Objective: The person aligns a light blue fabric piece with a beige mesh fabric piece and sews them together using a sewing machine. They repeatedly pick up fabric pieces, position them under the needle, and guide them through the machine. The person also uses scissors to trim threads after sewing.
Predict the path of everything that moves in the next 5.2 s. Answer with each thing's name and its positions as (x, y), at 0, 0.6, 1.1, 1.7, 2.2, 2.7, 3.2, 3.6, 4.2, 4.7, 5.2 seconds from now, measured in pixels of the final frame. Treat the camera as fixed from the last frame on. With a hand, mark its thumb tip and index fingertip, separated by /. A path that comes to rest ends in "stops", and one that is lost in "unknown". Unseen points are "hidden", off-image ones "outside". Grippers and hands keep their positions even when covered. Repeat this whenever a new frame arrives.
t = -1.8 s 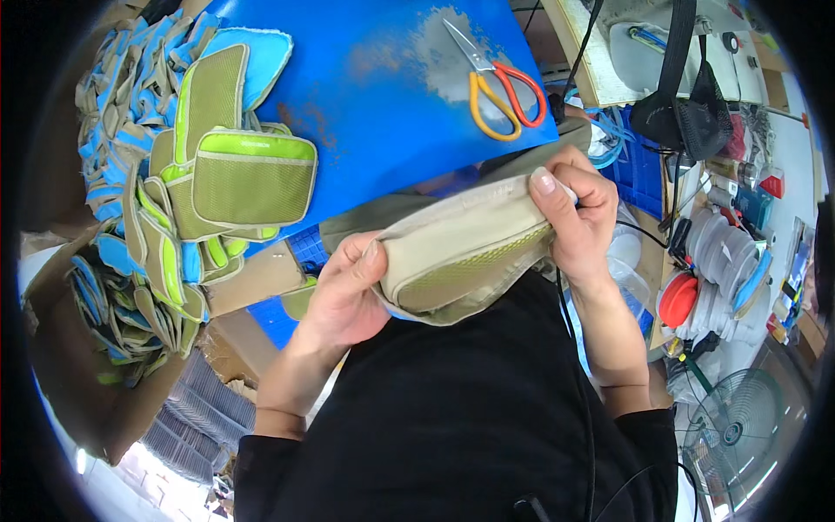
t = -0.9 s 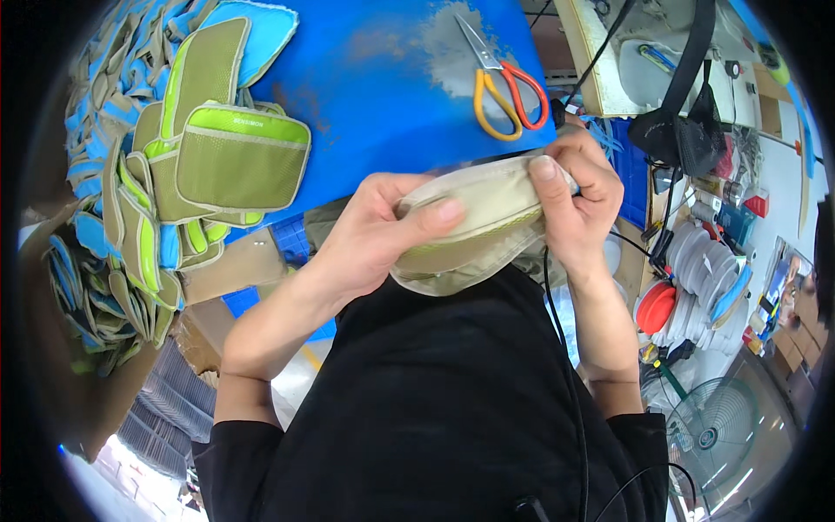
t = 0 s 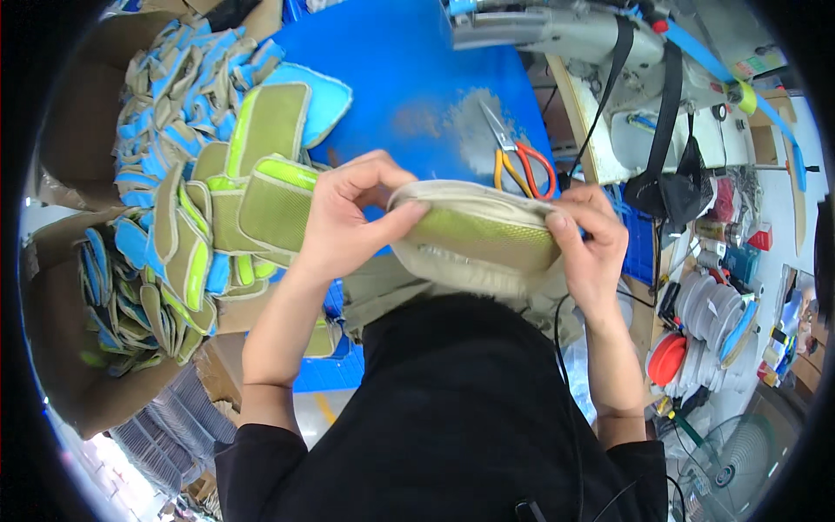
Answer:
light blue and beige mesh pouch: (475, 235) (444, 161) (454, 105) (435, 99) (436, 97) (433, 87) (440, 80) (441, 78) (440, 66) (438, 61) (438, 47)
metal swing-arm binding tape guide: hidden outside (528, 11) (550, 10) stops
left hand: (421, 210)/(418, 197) (401, 64)/(396, 37) (364, 67)/(368, 52) (389, 28)/(396, 14) (391, 8)/outside (390, 9)/outside (467, 33)/(446, 11) (473, 31)/(454, 13) (473, 29)/(454, 9) (473, 23)/(450, 2) (472, 21)/outside
right hand: (545, 218)/(546, 207) (694, 10)/outside outside (447, 98)/(442, 86) (458, 58)/(445, 58) (446, 55)/(440, 54) (453, 73)/(454, 61) (457, 77)/(458, 70) (460, 70)/(459, 60) (460, 66)/(458, 55) (455, 60)/(455, 43)

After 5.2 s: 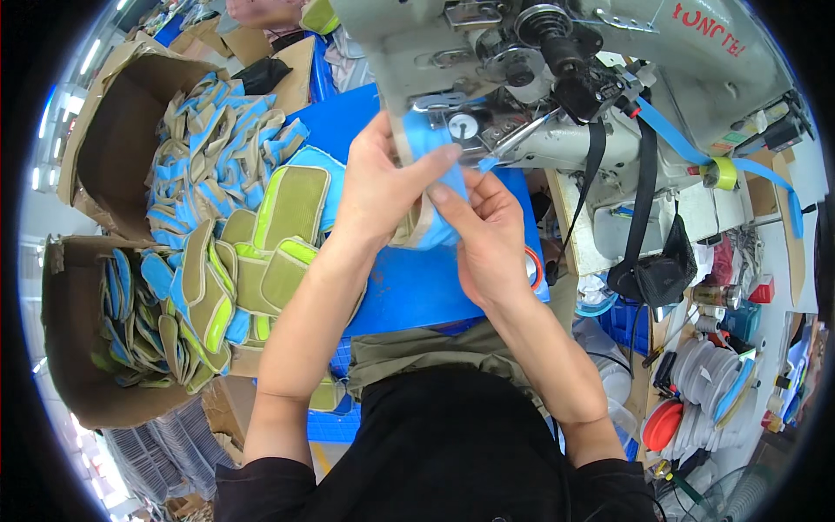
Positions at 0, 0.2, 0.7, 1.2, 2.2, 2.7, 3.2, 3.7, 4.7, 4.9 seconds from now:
light blue and beige mesh pouch: (425, 176) (426, 174) (429, 153) (430, 150) (362, 213) (369, 212) (358, 259) (364, 265) (441, 338) (452, 356)
scissors with red and yellow handles: (532, 265) (532, 265) (532, 265) (532, 265) (489, 256) (441, 285) (487, 276) (482, 265) stops
left hand: (453, 152)/(437, 120) (454, 153)/(439, 119) (451, 151)/(437, 117) (419, 115)/(436, 122) (373, 229)/(377, 215) (381, 227)/(380, 213) (286, 245)/(307, 230) (294, 265)/(311, 242) (394, 309)/(411, 296) (398, 328)/(439, 327)
right hand: (437, 191)/(441, 170) (436, 187)/(440, 166) (445, 215)/(456, 180) unknown

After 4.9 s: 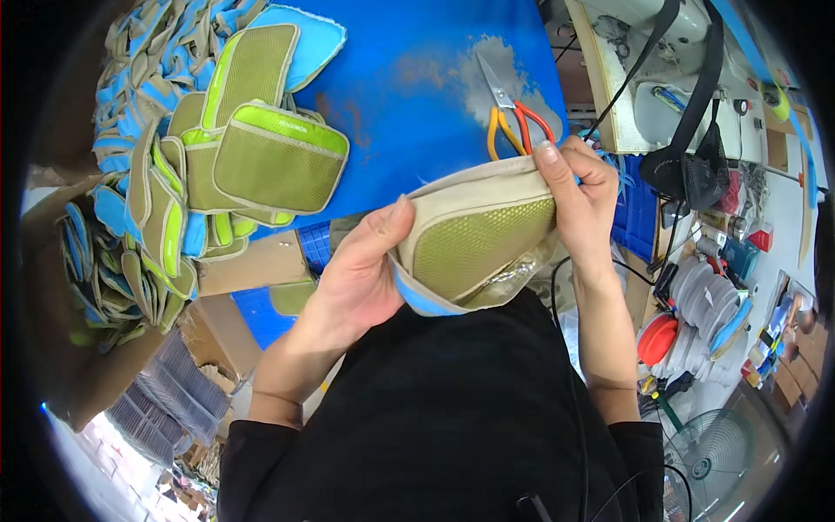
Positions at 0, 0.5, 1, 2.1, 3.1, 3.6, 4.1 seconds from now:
light blue and beige mesh pouch: (476, 235) (457, 202) (462, 184) (510, 206) (454, 181) (460, 177) (435, 174)
left hand: (401, 194)/(459, 192) (466, 166)/(474, 192) (423, 160)/(433, 135) (483, 208)/(495, 204) (475, 138)/(473, 104) (395, 153)/(416, 132) (406, 171)/(406, 124)
right hand: (536, 148)/(546, 179) (496, 174)/(506, 180) (527, 172)/(511, 171) (572, 166)/(571, 170) (509, 157)/(495, 146) (619, 153)/(591, 133) (582, 164)/(591, 130)

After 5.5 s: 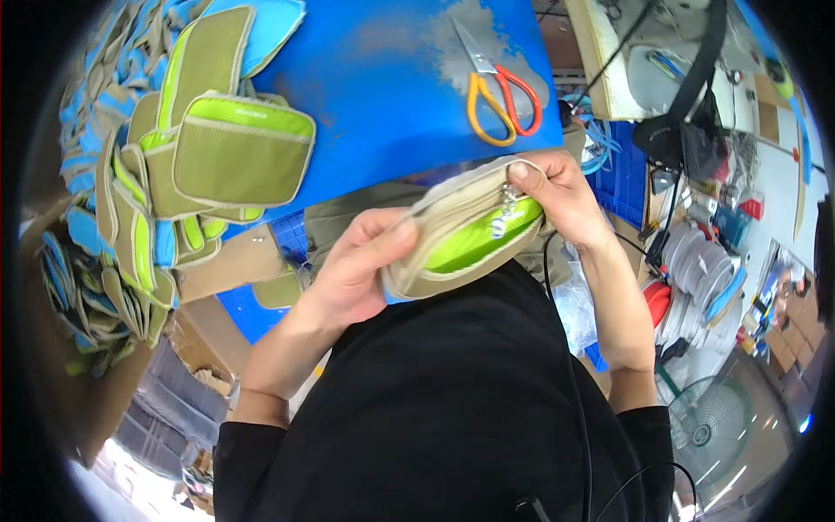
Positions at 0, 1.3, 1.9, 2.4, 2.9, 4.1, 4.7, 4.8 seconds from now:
light blue and beige mesh pouch: (463, 231) (423, 168) outside stops
scissors with red and yellow handles: (493, 81) (493, 81) (489, 86) (487, 88) (593, 111) (486, 10) (479, 105) (477, 100)
left hand: (405, 221)/(448, 223) (329, 120)/(337, 98) unknown
right hand: (512, 169)/(494, 190) (499, 176)/(490, 137) (496, 130)/(512, 84) (490, 129)/(509, 77) (619, 181)/(563, 68) (434, 48)/outside (482, 138)/(490, 81) (481, 136)/(484, 84)

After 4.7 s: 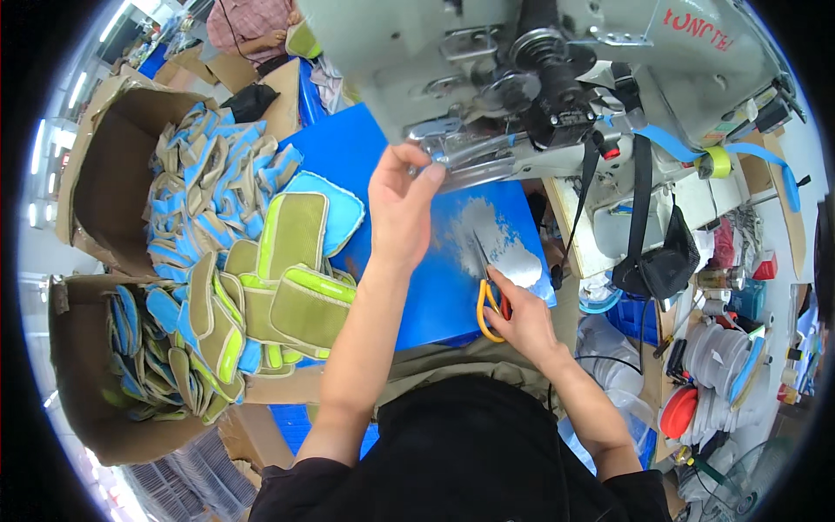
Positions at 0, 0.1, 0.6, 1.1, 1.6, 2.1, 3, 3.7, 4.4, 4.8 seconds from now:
blue and beige zippered fabric loop: hidden hidden hidden hidden hidden (241, 193) (343, 307) (340, 320) (375, 297) (419, 326)
left hand: (442, 170)/(424, 159) (440, 169)/(423, 161) (435, 168)/(422, 159) outside (334, 444)/(339, 441) (260, 202)/(252, 199) (256, 194)/(279, 203) (224, 204)/(273, 180) (257, 197)/(282, 165) (395, 279)/(429, 253)
right hand: (490, 311)/(494, 269) (491, 309)/(491, 270) (492, 311)/(489, 278) (512, 327)/(508, 307) (532, 362)/(534, 361) (523, 365)/(521, 361) (395, 336)/(384, 307) (412, 408)/(427, 396) (471, 371)/(483, 363) (431, 336)/(438, 326)

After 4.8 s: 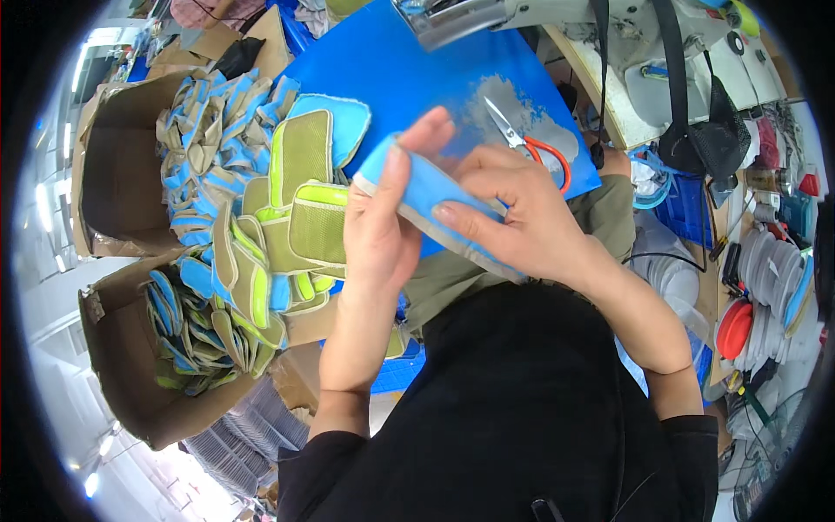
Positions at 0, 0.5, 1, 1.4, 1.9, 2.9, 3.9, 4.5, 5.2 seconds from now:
blue and beige zippered fabric loop: (431, 206) (405, 174) (397, 175) (393, 176) (387, 174) (473, 217) (415, 212) (434, 191) (433, 191)
beige mesh panel with lime stripe: (321, 223) (321, 223) (321, 223) (321, 223) (321, 223) (321, 223) (421, 157) (445, 126) (445, 145)
left hand: (389, 151)/(430, 121) (409, 172)/(373, 110) (408, 170)/(330, 112) (424, 170)/(339, 105) (421, 168)/(338, 102) (383, 273)/(375, 274) (348, 199)/(334, 187) (428, 171)/(415, 173) (404, 164)/(383, 162)
right hand: (447, 215)/(457, 205) (450, 209)/(462, 199) (447, 192)/(456, 190) (447, 193)/(454, 183) (442, 179)/(445, 180) (501, 204)/(518, 199) (470, 201)/(465, 189) (492, 174)/(494, 158) (490, 174)/(503, 164)

